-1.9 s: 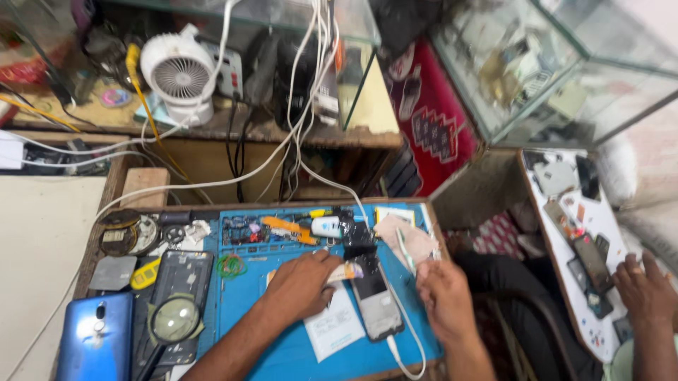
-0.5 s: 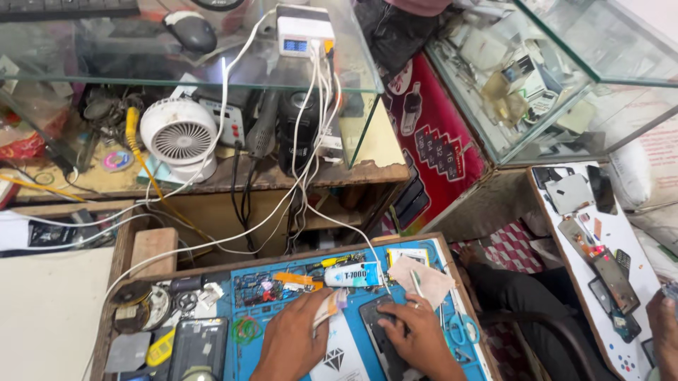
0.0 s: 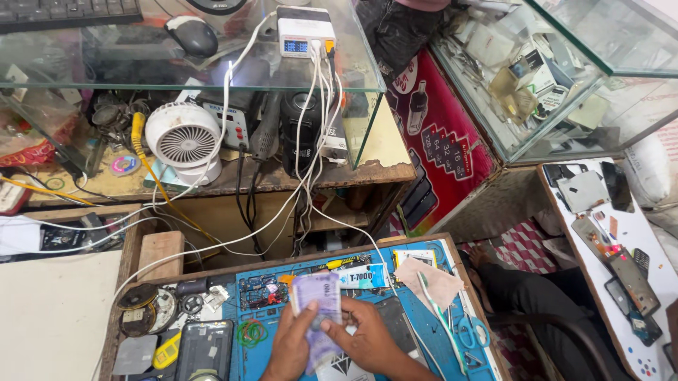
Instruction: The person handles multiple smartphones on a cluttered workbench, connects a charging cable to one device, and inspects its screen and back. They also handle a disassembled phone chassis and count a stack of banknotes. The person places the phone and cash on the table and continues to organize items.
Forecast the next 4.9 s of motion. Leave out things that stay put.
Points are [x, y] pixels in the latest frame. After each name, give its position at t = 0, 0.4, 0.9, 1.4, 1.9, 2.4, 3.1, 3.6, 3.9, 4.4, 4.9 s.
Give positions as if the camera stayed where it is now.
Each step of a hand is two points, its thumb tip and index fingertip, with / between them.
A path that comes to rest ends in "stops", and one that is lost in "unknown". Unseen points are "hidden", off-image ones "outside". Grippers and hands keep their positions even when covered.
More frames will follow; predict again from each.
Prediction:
stack of banknotes: [317, 315] [337, 293] [308, 308] [344, 329] [344, 353] [337, 361] [343, 299] [340, 303] [340, 303] [340, 302] [354, 298]
left hand: [314, 303]/[323, 284] [336, 313]/[313, 276] [307, 294]/[325, 276] [348, 325]/[364, 320] [361, 352]/[373, 343] [349, 345]/[364, 327] [346, 312]/[344, 302] [337, 300]/[335, 288] stops
right hand: [322, 326]/[320, 314] [355, 304]/[355, 291] [323, 359]/[322, 326] [357, 331]/[364, 283] [366, 324]/[357, 302] [358, 320]/[351, 308] [370, 297]/[374, 277] [363, 290]/[360, 279] [363, 292]/[361, 280] [361, 290]/[360, 277] [373, 285]/[371, 273]

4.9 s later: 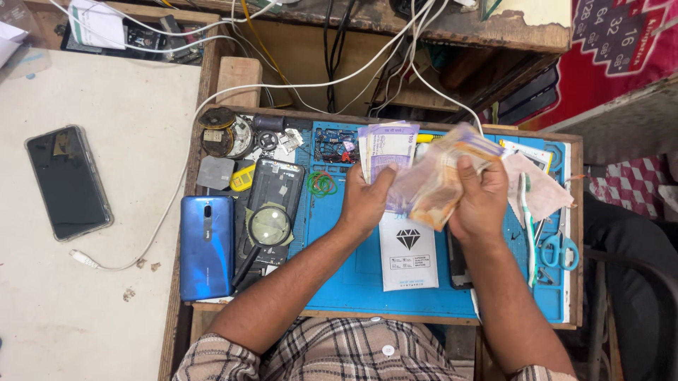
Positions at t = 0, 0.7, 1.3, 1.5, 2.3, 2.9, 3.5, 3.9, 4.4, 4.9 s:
stack of banknotes: [426, 171] [425, 178] [427, 186] [442, 183] [407, 200] [400, 211] [385, 260] hidden hidden hidden
left hand: [402, 170]/[408, 160] [399, 171]/[404, 164] [397, 170]/[412, 172] [410, 182]/[419, 182] [390, 198]/[394, 159] [403, 209]/[402, 203] [395, 259]/[411, 227] [326, 358]/[334, 346] [284, 288]/[277, 266] [283, 291]/[277, 271]
right hand: [456, 163]/[455, 149] [451, 167]/[450, 154] [442, 175]/[438, 160] [457, 170]/[453, 156] [422, 220]/[444, 155] [417, 208]/[421, 199] [398, 297]/[400, 243] [445, 363]/[442, 307] [445, 356]/[445, 310] [437, 337]/[435, 292]

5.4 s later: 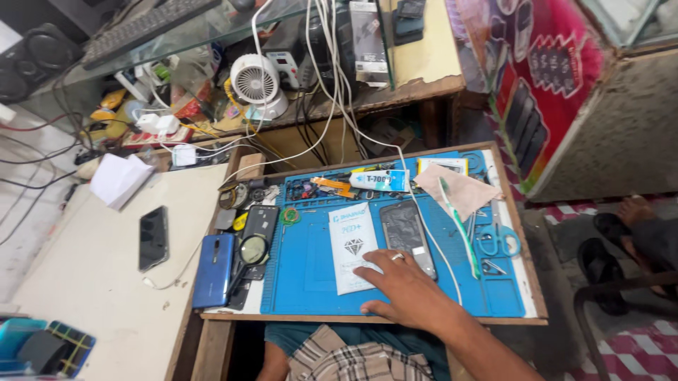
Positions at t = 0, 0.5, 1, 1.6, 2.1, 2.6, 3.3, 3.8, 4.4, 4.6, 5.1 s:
stack of banknotes: hidden hidden hidden hidden [206, 373] [228, 336] [278, 369] hidden hidden hidden hidden
left hand: [299, 331]/[297, 315] [301, 314]/[301, 300] [307, 314]/[309, 302] [293, 368]/[297, 358] [216, 377]/[223, 349] [237, 340]/[225, 315] outside/[278, 363] [293, 350]/[286, 328] [300, 307]/[298, 292] stops
right hand: [366, 312]/[358, 271] [369, 315]/[360, 275] [374, 320]/[363, 279] [379, 324]/[368, 282] [388, 337]/[374, 300] [380, 344]/[367, 306] [379, 329]/[367, 290] [373, 330]/[362, 290] stops

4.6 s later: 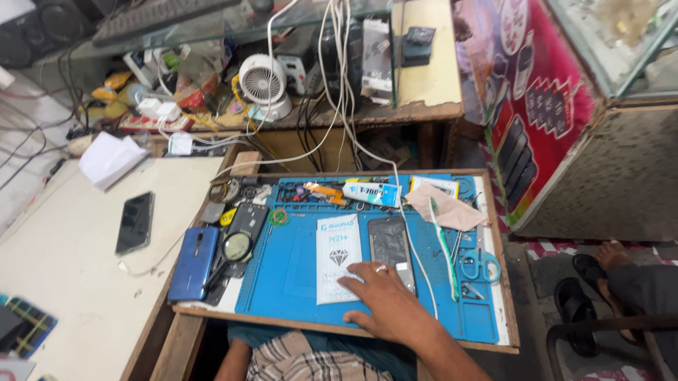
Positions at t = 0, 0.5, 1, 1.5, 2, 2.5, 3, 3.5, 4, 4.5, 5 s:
wooden work tray with blue mat: [342, 251] [342, 251] [342, 251] [342, 251] [342, 251] [342, 251] [342, 251] [342, 251] [351, 264] [326, 255] [297, 230]
left hand: [283, 295]/[281, 279] [283, 296]/[281, 284] [285, 309]/[283, 296] [282, 321]/[279, 309] [269, 335]/[267, 322] [278, 362]/[282, 346] outside/[254, 370] outside/[259, 364] [266, 329]/[263, 324] [260, 329]/[259, 320] [285, 301]/[288, 276]
right hand: [347, 320]/[341, 280] [349, 318]/[343, 278] [348, 313]/[342, 272] [349, 325]/[343, 285] [353, 329]/[347, 290] [357, 329]/[349, 289] [355, 328]/[347, 287] [404, 297]/[413, 270] [525, 277]/[540, 268] [478, 268]/[508, 255] [446, 245]/[477, 228]

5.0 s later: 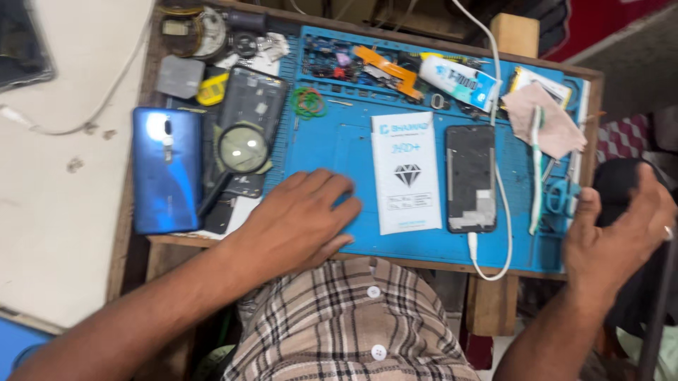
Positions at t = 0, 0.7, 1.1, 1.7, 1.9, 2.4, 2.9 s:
white screen protector packet: [407, 173] [441, 174] [448, 169] [366, 201] [385, 147] [382, 167] [375, 180]
disassembled phone chassis: [470, 179] [470, 179] [470, 179] [470, 179] [470, 179] [470, 179] [486, 169]
wooden work tray with blue mat: [366, 143] [385, 161] stops
left hand: [343, 243]/[347, 211] [377, 172]/[380, 130] [347, 109]/[345, 70] [314, 128]/[320, 119] [315, 124]/[317, 111] [356, 177]/[363, 142] [339, 211]/[359, 163]
right hand: [577, 185]/[633, 170] [415, 221]/[464, 158] [437, 214]/[460, 159] [385, 225]/[354, 199] [402, 183]/[370, 150] [397, 197]/[373, 162] [460, 210]/[509, 165]

